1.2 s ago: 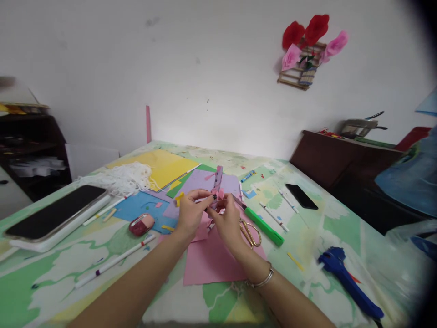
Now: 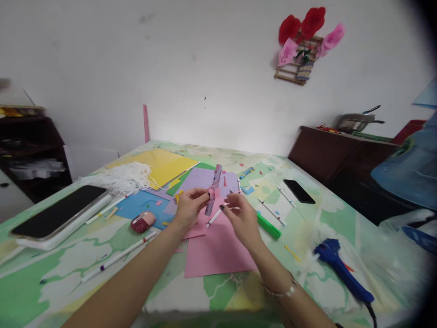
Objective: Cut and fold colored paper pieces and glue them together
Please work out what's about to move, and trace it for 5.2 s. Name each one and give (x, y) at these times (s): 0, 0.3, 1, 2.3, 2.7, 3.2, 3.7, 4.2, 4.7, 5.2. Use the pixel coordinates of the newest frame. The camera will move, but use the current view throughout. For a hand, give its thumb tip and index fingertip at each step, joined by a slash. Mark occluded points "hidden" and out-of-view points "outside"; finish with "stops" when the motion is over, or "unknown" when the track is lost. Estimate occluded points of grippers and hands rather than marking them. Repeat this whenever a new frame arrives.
purple paper strip craft with pink pieces: (214, 190) (212, 190) (205, 199) (210, 200) (210, 200) (210, 200) (210, 200) (211, 198) (221, 199) (221, 201)
blue hot glue gun: (338, 264) (333, 261) (342, 256) (238, 251) (236, 252) (235, 252) (240, 258) (297, 256) (330, 250) (330, 250)
left hand: (212, 194)/(208, 193) (209, 193)/(206, 192) (204, 200)/(206, 200) (209, 208)/(208, 205) (210, 208)/(208, 204) (212, 210)/(209, 205) (211, 209)/(209, 207) (210, 203)/(210, 198) (218, 206)/(208, 202) (218, 205)/(208, 204)
right hand: (226, 207)/(229, 200) (320, 250)/(326, 244) (338, 264)/(342, 262) (224, 273)/(222, 262) (218, 274)/(221, 265) (217, 271)/(221, 265) (224, 280)/(225, 270) (287, 269)/(288, 254) (330, 256)/(337, 252) (229, 210)/(227, 204)

